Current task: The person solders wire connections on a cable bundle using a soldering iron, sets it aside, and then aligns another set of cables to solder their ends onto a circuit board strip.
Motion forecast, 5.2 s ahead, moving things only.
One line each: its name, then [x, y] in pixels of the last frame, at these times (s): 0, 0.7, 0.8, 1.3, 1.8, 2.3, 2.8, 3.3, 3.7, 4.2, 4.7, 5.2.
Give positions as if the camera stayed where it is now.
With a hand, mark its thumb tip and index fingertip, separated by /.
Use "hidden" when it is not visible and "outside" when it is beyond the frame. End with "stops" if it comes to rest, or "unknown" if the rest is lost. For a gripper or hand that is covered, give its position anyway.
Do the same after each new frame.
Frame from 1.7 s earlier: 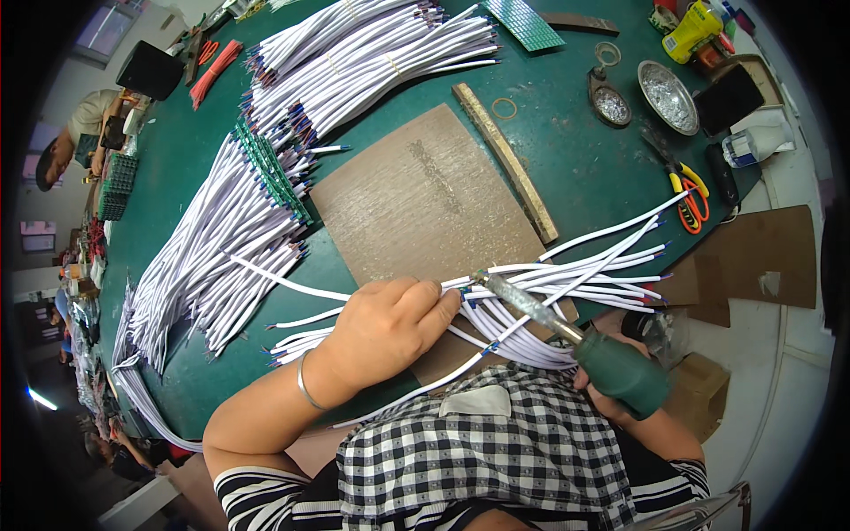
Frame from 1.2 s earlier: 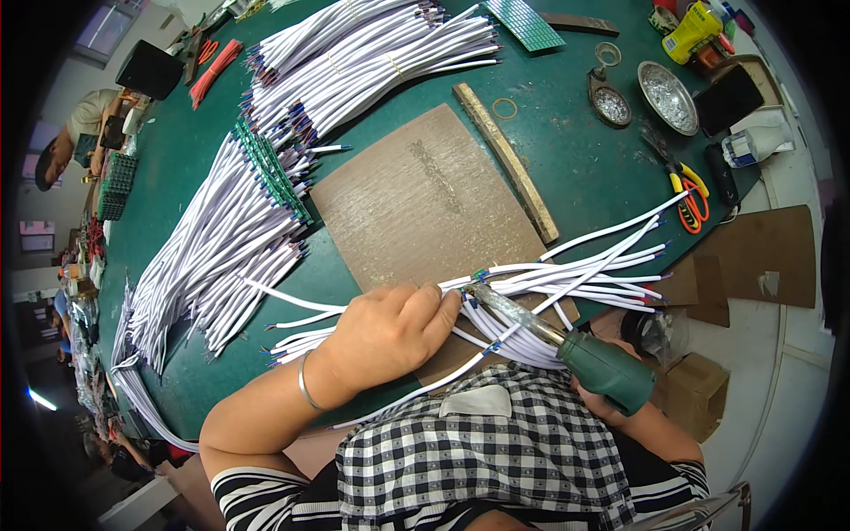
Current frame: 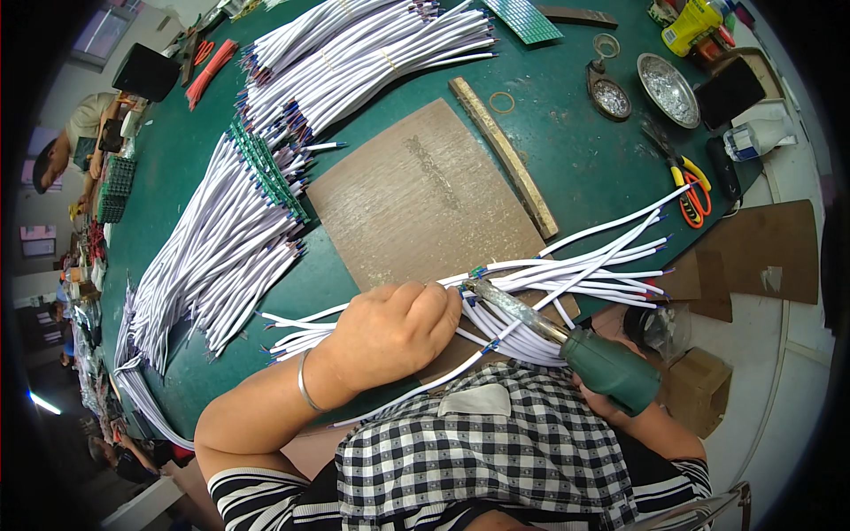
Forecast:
green soldering gun: [590, 353] [637, 321] [636, 320] [635, 316] [595, 268] [608, 280] [539, 214] [566, 205] [483, 211] [488, 230] [551, 234] [504, 215]
loose bunch of white cables joined by small circuit boards: [478, 303] [478, 295] [477, 295] [477, 299] [482, 320] [488, 297] [410, 263] [421, 272] [403, 270] [413, 279] [428, 276] [424, 281]
left hand: [434, 319]/[452, 295] [433, 319]/[452, 295] [434, 319]/[453, 295] [437, 333]/[449, 309] [454, 347]/[464, 306] [433, 303]/[452, 256] [382, 293]/[380, 265] [417, 304]/[419, 288] [387, 282]/[383, 269] [393, 269]/[395, 254] [405, 275]/[407, 269] [415, 288]/[409, 278]
right hand: [572, 387]/[570, 355] [615, 365]/[601, 320] [615, 364]/[601, 318] [613, 362]/[592, 314] [587, 320]/[538, 259] [591, 332]/[565, 278] [536, 280]/[506, 222] [567, 279]/[511, 226] [497, 290]/[455, 209] [501, 302]/[466, 198] [563, 290]/[522, 229] [500, 287]/[474, 196]

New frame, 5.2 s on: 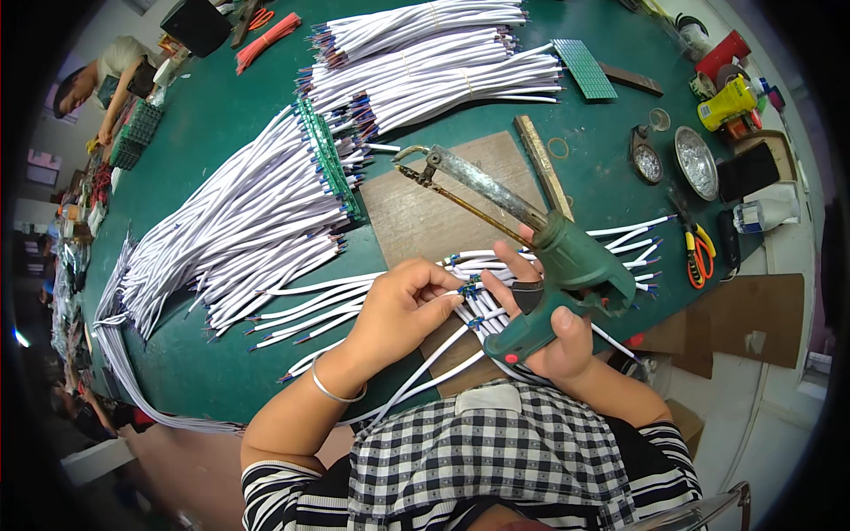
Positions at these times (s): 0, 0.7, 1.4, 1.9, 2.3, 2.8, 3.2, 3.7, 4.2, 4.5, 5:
green soldering gun: [563, 250] [563, 249] [581, 371] [576, 374] [575, 374] [582, 377] [606, 369] [621, 342] [575, 263] [566, 262] [577, 269]
loose bunch of white cables joined by small circuit boards: [473, 295] [473, 298] [474, 305] [473, 305] [473, 306] [472, 307] [473, 303] [473, 301] [476, 304] [477, 304] [484, 311]
left hand: [454, 300]/[451, 289] [440, 313]/[452, 298] [431, 313]/[455, 295] [432, 313]/[451, 296] [432, 312]/[451, 296] [433, 313]/[452, 297] [431, 313]/[452, 298] [434, 317]/[453, 301] [450, 318]/[453, 301] [447, 322]/[454, 302] [458, 320]/[468, 325]
right hand: [556, 309]/[534, 227] [562, 318]/[536, 246] [558, 393]/[562, 379] [564, 399]/[562, 381] [564, 404]/[566, 379] [567, 402]/[569, 378] [579, 391]/[576, 371] [599, 379]/[586, 335] [579, 324]/[542, 252] [563, 325]/[531, 249] [580, 334]/[536, 250]

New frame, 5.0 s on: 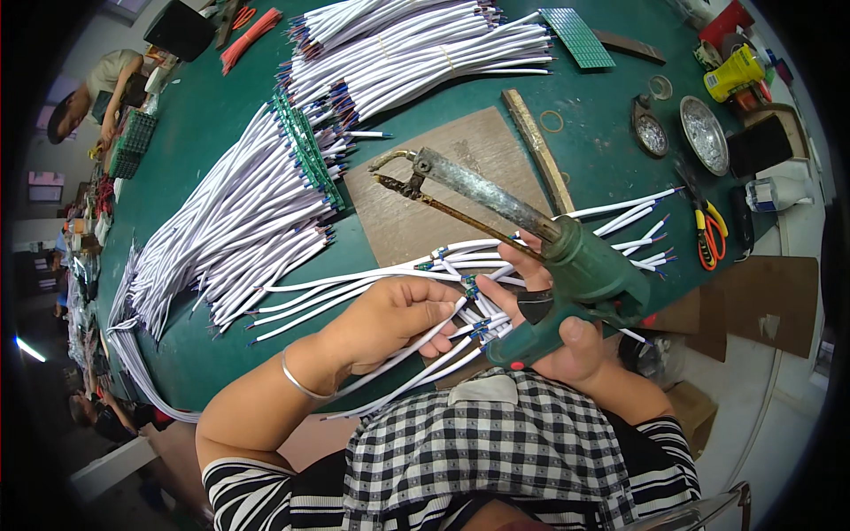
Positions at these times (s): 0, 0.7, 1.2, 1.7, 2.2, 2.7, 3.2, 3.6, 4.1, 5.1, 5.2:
green soldering gun: [568, 252] [563, 259] [583, 263] [600, 370] [591, 370] [587, 373] [618, 364] [626, 348] [565, 266] stops
left hand: [449, 306]/[462, 310] [456, 310]/[457, 299] [443, 319]/[460, 299] [443, 320]/[458, 300] [445, 320]/[460, 294] [445, 320]/[455, 297] [444, 323]/[453, 299] [450, 323]/[459, 301] [444, 329]/[452, 307] [448, 320]/[460, 308] [449, 319]/[460, 307]
right hand: [569, 325]/[526, 232] [561, 329]/[526, 236] [580, 333]/[548, 255] [575, 393]/[579, 377] [568, 391]/[569, 371] [567, 396]/[575, 364] [586, 383]/[581, 369] [596, 382]/[588, 344] [567, 335]/[525, 259] [549, 339]/[508, 249] [553, 340]/[514, 241]

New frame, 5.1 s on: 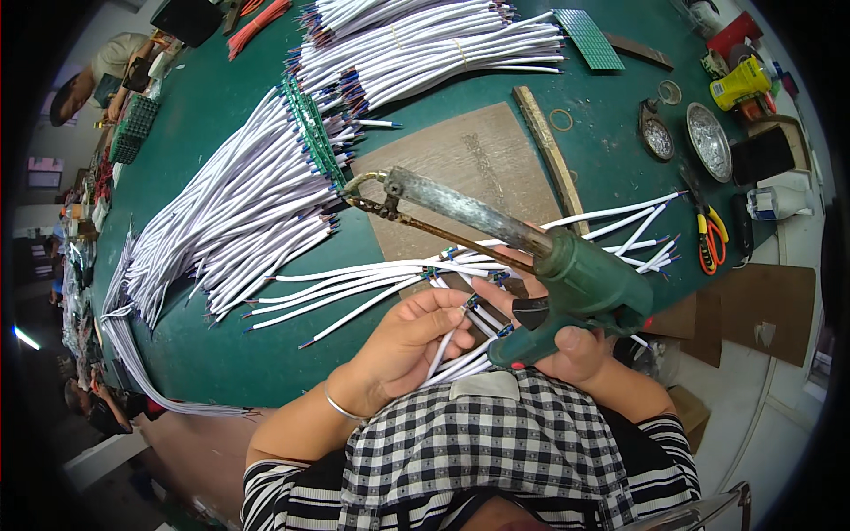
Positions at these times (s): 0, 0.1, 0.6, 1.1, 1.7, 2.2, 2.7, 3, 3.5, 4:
green soldering gun: [563, 263] [568, 262] [533, 251] [607, 342] [576, 359] [573, 363] [573, 365] [630, 331] [634, 286] [618, 252]
loose bunch of white cables joined by small circuit boards: [475, 304] [474, 302] [465, 301] [473, 309] [472, 311] [472, 312] [472, 312] [473, 309] [480, 304] [506, 301]
left hand: [455, 311]/[466, 300] [455, 310]/[466, 298] [441, 312]/[448, 296] [434, 327]/[450, 302] [433, 327]/[450, 301] [435, 326]/[447, 303] [435, 325]/[447, 303] [432, 328]/[450, 302] [449, 328]/[462, 311] [478, 295]/[492, 278]
right hand: [558, 331]/[517, 241] [562, 332]/[523, 234] [528, 318]/[496, 240] [579, 373]/[574, 327] [566, 386]/[562, 364] [557, 395]/[565, 360] [560, 388]/[567, 358] [610, 368]/[597, 324] [622, 330]/[600, 284] [617, 306]/[575, 242]

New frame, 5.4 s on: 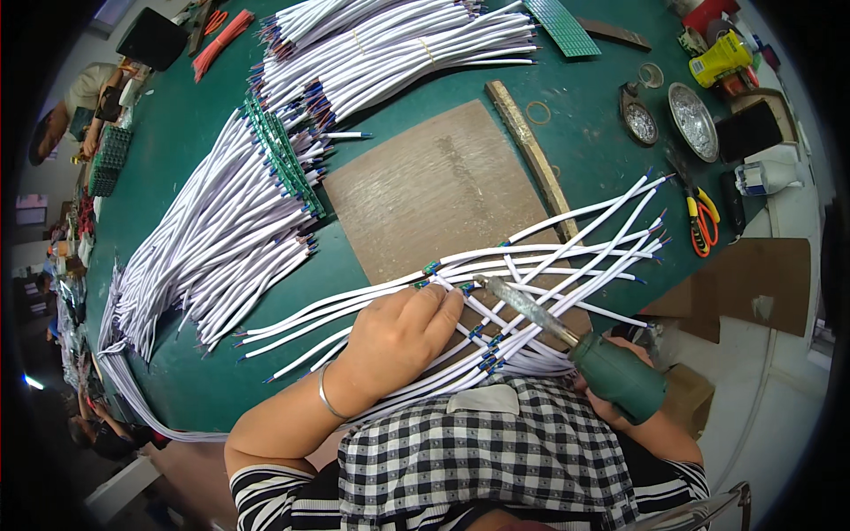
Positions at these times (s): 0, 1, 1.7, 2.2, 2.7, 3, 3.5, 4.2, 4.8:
green soldering gun: [598, 360] [583, 363] [618, 340] [566, 254] [524, 206] [530, 209] [508, 218] [590, 335] [566, 335]
loose bunch of white cables joined by small circuit boards: [479, 308] [477, 312] [478, 309] [456, 318] [447, 300] [446, 298] [445, 297] [457, 307] [458, 308]
left hand: [439, 323]/[455, 294] [442, 326]/[459, 295] [443, 324]/[457, 295] [432, 339]/[433, 327] [415, 282]/[412, 277] [419, 292]/[413, 295] [417, 297]/[416, 286] [403, 317]/[423, 288] [405, 318]/[425, 289]
right hand: [579, 376]/[577, 362] [572, 391]/[577, 362] [584, 377]/[581, 344] [572, 322]/[529, 253] [531, 271]/[501, 203] [534, 281]/[503, 202] [513, 290]/[477, 214] [572, 370]/[563, 343] [561, 376]/[555, 346]

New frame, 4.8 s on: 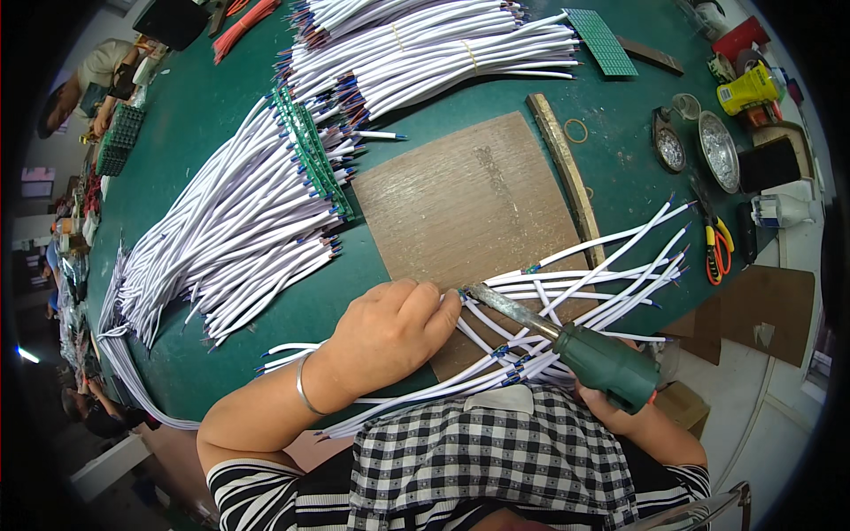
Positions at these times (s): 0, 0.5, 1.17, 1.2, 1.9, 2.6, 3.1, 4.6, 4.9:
green soldering gun: [584, 350] [579, 354] [640, 334] [640, 332] [589, 275] [528, 251] [520, 255] [569, 362] [569, 362]
loose bunch of white cables joined by small circuit boards: [485, 320] [485, 321] [486, 321] [486, 321] [480, 344] [472, 336] [471, 337] [477, 341] [477, 341]
left hand: [431, 326]/[454, 299] [432, 326]/[452, 300] [430, 324]/[446, 300] [430, 324]/[447, 300] [449, 358]/[456, 340] [442, 318]/[442, 316] [423, 328]/[436, 314] stops
right hand: [576, 390]/[574, 361] [573, 396]/[574, 363] [609, 380]/[600, 329] [612, 380]/[601, 327] [591, 347]/[553, 261] [530, 324]/[507, 254] [523, 327]/[499, 255] [564, 401]/[559, 370] [562, 403]/[560, 367]

